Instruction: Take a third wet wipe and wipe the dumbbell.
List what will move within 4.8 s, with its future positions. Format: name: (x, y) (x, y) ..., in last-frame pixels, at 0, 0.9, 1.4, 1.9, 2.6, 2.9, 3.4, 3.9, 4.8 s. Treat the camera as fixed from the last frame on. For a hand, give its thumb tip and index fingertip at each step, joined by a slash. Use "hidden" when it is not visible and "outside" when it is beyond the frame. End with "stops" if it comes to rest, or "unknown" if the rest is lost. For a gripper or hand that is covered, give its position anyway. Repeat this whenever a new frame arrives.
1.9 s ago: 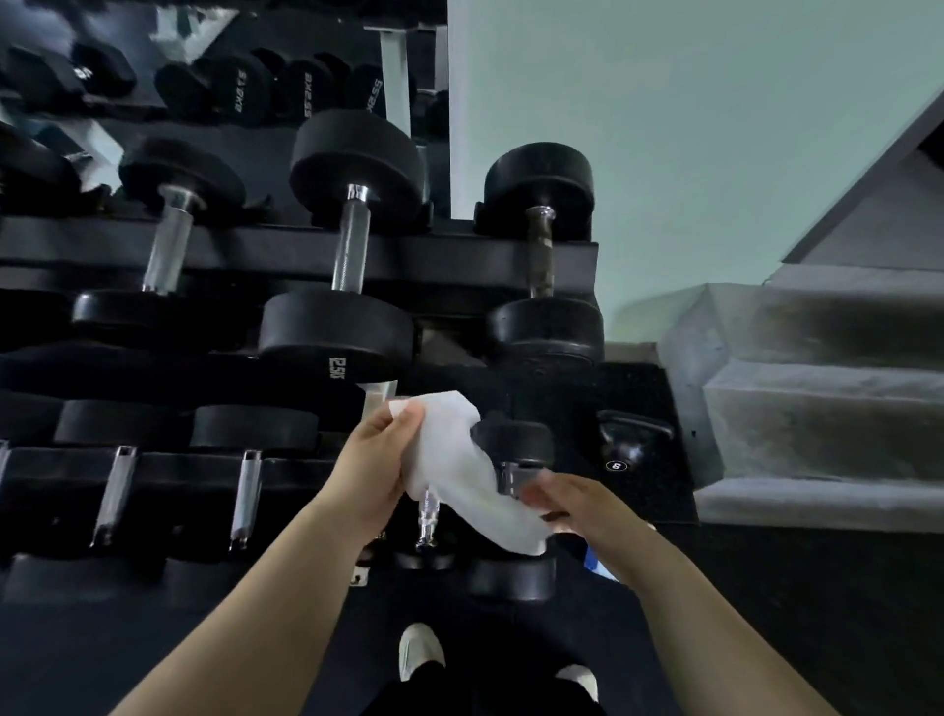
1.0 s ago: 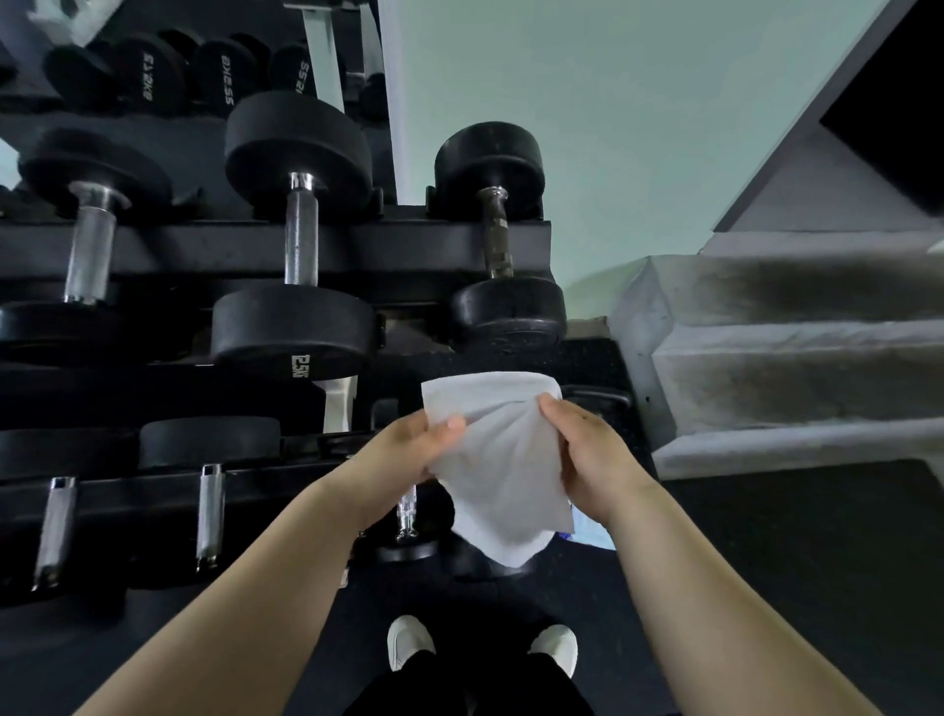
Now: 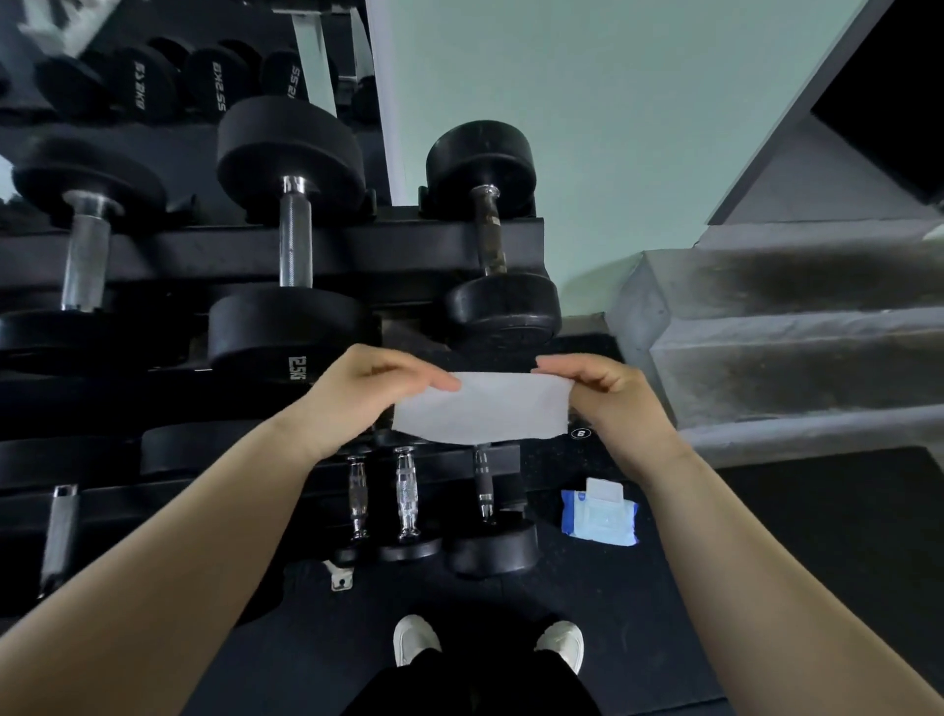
white wet wipe: (484, 406) (485, 485) (530, 511) (508, 475) (475, 475) (468, 472) (476, 485) (498, 479) (501, 498)
left hand: (432, 384)/(465, 393) (465, 460)/(447, 475) (445, 538)/(447, 526) (488, 528)/(484, 532) (490, 535)/(484, 544) (486, 532)/(481, 537) stops
right hand: (553, 389)/(532, 365) (500, 437)/(492, 443) (544, 504)/(534, 505) (509, 460)/(506, 466) (483, 487)/(461, 482) (476, 480)/(472, 485) (490, 501)/(468, 498) (490, 470)/(483, 481) (492, 494)/(484, 502)

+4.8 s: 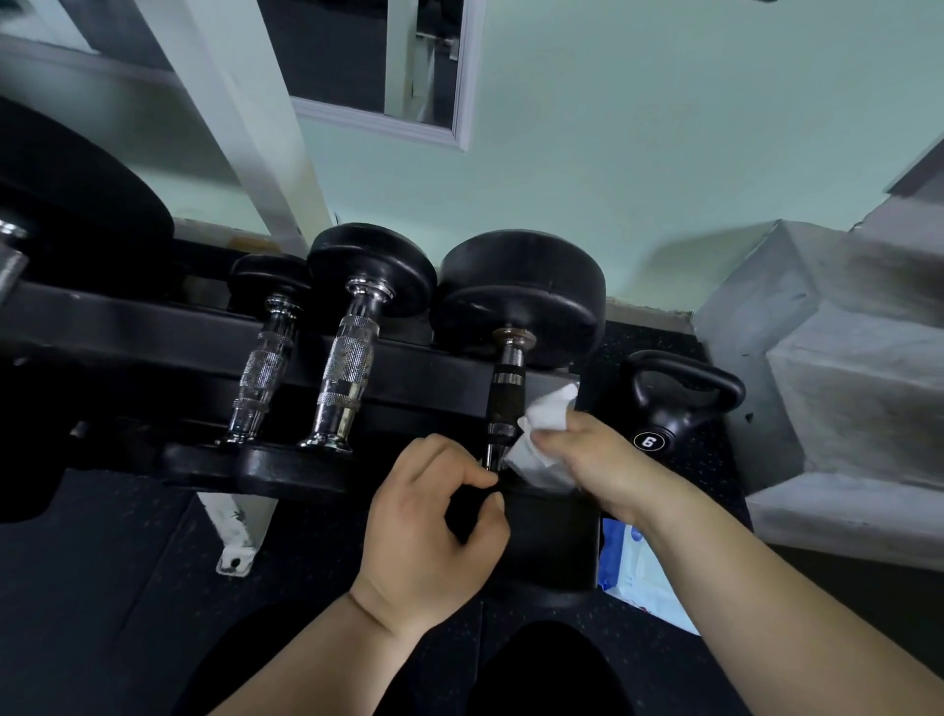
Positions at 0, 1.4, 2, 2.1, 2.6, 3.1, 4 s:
white wet wipe: (543, 440) (477, 379) (473, 379) (487, 380) (495, 402) (490, 389) (513, 378)
left hand: (492, 485)/(492, 477) (482, 484)/(486, 473) (481, 478)/(483, 462) (483, 475)/(472, 427) (449, 355)/(431, 364) (527, 364)/(509, 384) (541, 374)/(507, 364)
right hand: (525, 429)/(507, 438) (480, 405)/(475, 412) (482, 378)/(478, 365) (489, 389)/(493, 385) (537, 450)/(552, 411) (508, 491)/(496, 467) (508, 488)/(503, 467)

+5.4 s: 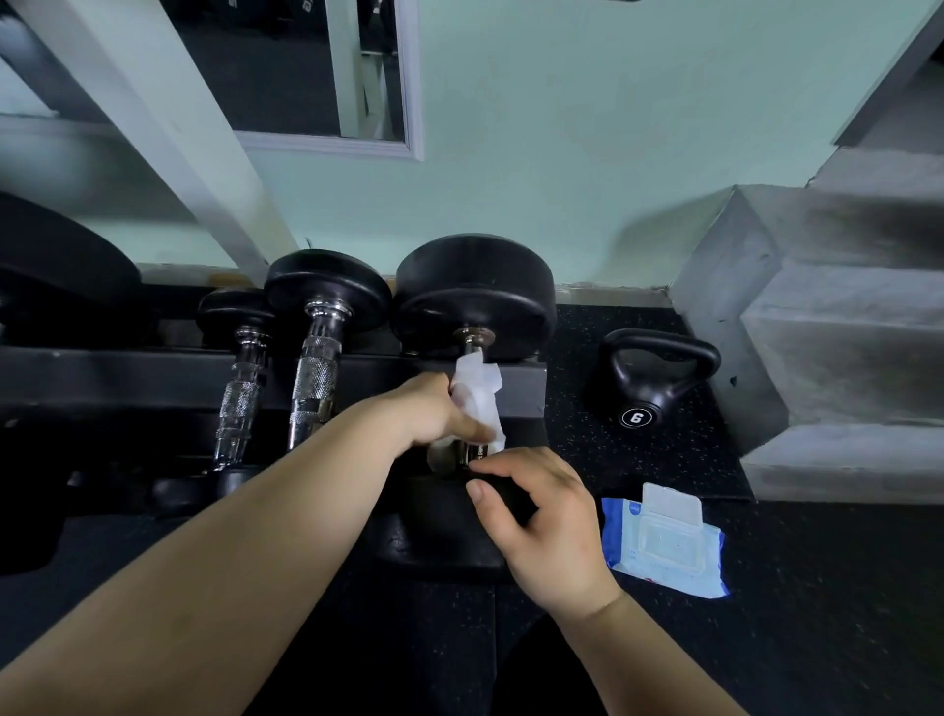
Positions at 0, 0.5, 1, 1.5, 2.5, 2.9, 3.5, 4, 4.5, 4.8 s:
white wet wipe: (476, 399) (408, 390) (283, 403) (318, 453) (312, 306) (314, 363) (304, 382) (307, 335) (291, 410) (369, 399)
left hand: (503, 432)/(473, 415) (412, 306)/(439, 347) (295, 416)/(273, 378) (251, 457)/(249, 437) (219, 448)/(288, 447) (223, 455)/(272, 443) (222, 455)/(273, 443) (221, 455)/(271, 443) (226, 456)/(273, 441) (220, 459)/(266, 448)
right hand: (468, 475)/(468, 456) (454, 405)/(481, 354) (324, 376)/(314, 377) (347, 400)/(325, 403) (344, 284)/(302, 251) (357, 386)/(307, 365) (340, 406)/(299, 400) (310, 331)/(298, 332) (306, 436)/(284, 447) (380, 412)/(370, 421)

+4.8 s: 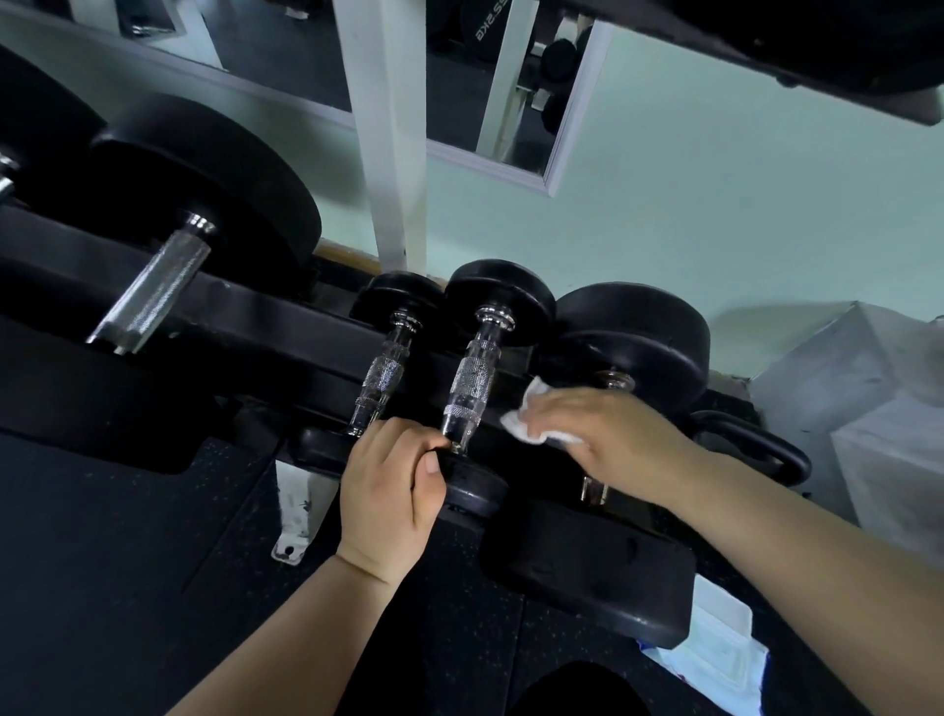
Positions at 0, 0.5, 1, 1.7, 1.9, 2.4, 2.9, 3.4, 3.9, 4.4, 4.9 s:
white wet wipe: (531, 416) (471, 376) (509, 385) (510, 425) (496, 436) (508, 444) (480, 413) (467, 390) (467, 396) (352, 320) (446, 360)
left hand: (424, 434)/(439, 434) (427, 433)/(438, 434) (425, 433)/(440, 434) (427, 432)/(441, 434) (426, 431)/(443, 434) (424, 433)/(440, 434) (424, 432)/(440, 435) (424, 430)/(440, 430) (456, 431)/(429, 381) (337, 322)/(314, 351) (454, 345)/(477, 312)
right hand: (540, 431)/(525, 436) (512, 405)/(466, 399) (512, 370)/(491, 355) (518, 405)/(482, 387) (501, 416)/(471, 380) (509, 419)/(481, 380) (474, 427)/(460, 402) (508, 411)/(444, 383) (472, 409)/(464, 408) (430, 519)/(424, 427) (424, 509)/(416, 428)

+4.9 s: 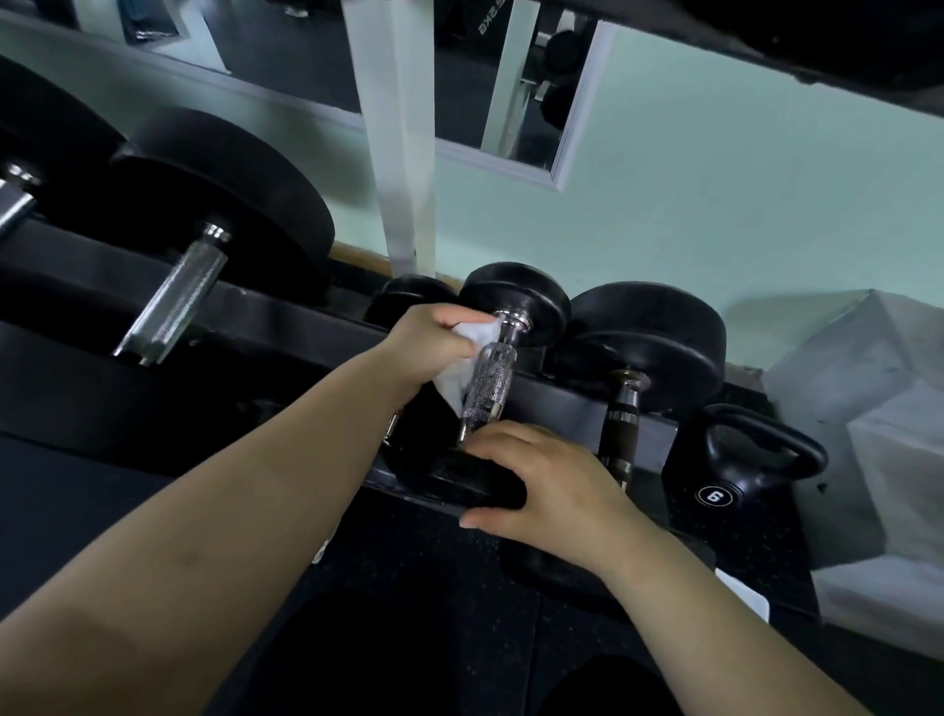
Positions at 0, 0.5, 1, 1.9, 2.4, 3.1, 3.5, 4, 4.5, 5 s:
white wet wipe: (462, 363) (461, 373) (456, 414) (462, 367) (404, 384) (440, 377) (566, 268) hidden (119, 160) (355, 345)
left hand: (470, 348)/(492, 314) (469, 353)/(484, 347) (473, 382)/(467, 391) (453, 343)/(454, 354) (388, 344)/(401, 350) (421, 368)/(413, 358) (479, 242)/(481, 223) unknown
right hand: (448, 512)/(436, 432) (445, 514)/(438, 439) (444, 514)/(437, 438) (443, 511)/(434, 433) (433, 520)/(430, 435) (431, 335)/(432, 334) (560, 190)/(528, 151) unknown

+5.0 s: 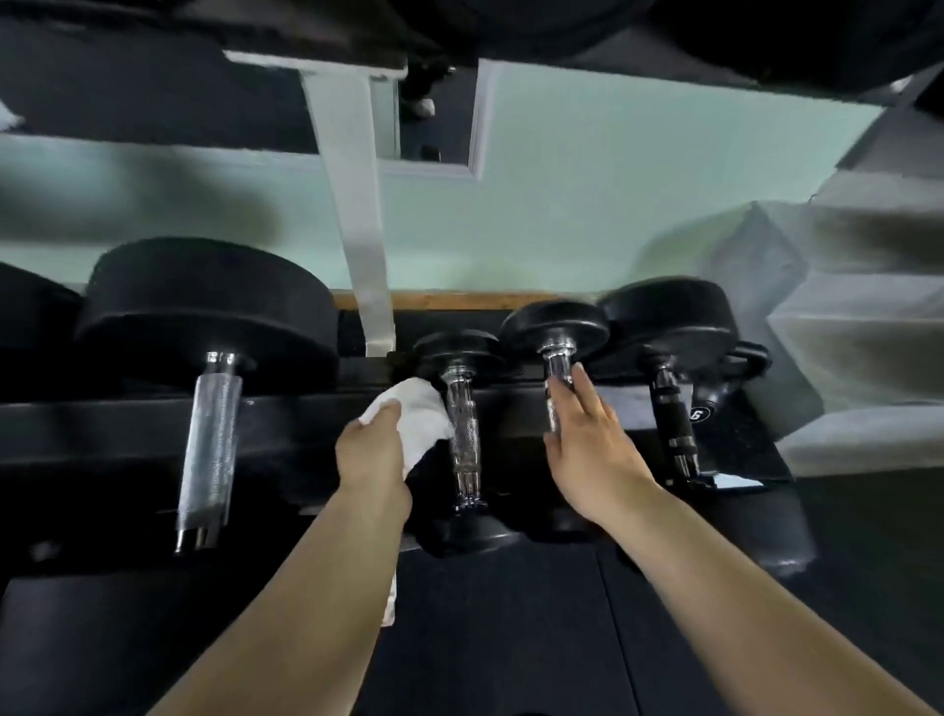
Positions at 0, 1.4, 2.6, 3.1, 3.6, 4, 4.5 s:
white wet wipe: (413, 419) (464, 414) (490, 454) (447, 413) (445, 463) (449, 462) (494, 452)
left hand: (395, 399)/(386, 410) (478, 444)/(494, 401) (481, 448)/(499, 459) (463, 401)/(452, 429) (450, 457)/(442, 473) (448, 458)/(443, 472) (474, 453)/(493, 445)
right hand: (548, 424)/(545, 359) (540, 485)/(543, 481) (552, 479)/(550, 487) stops

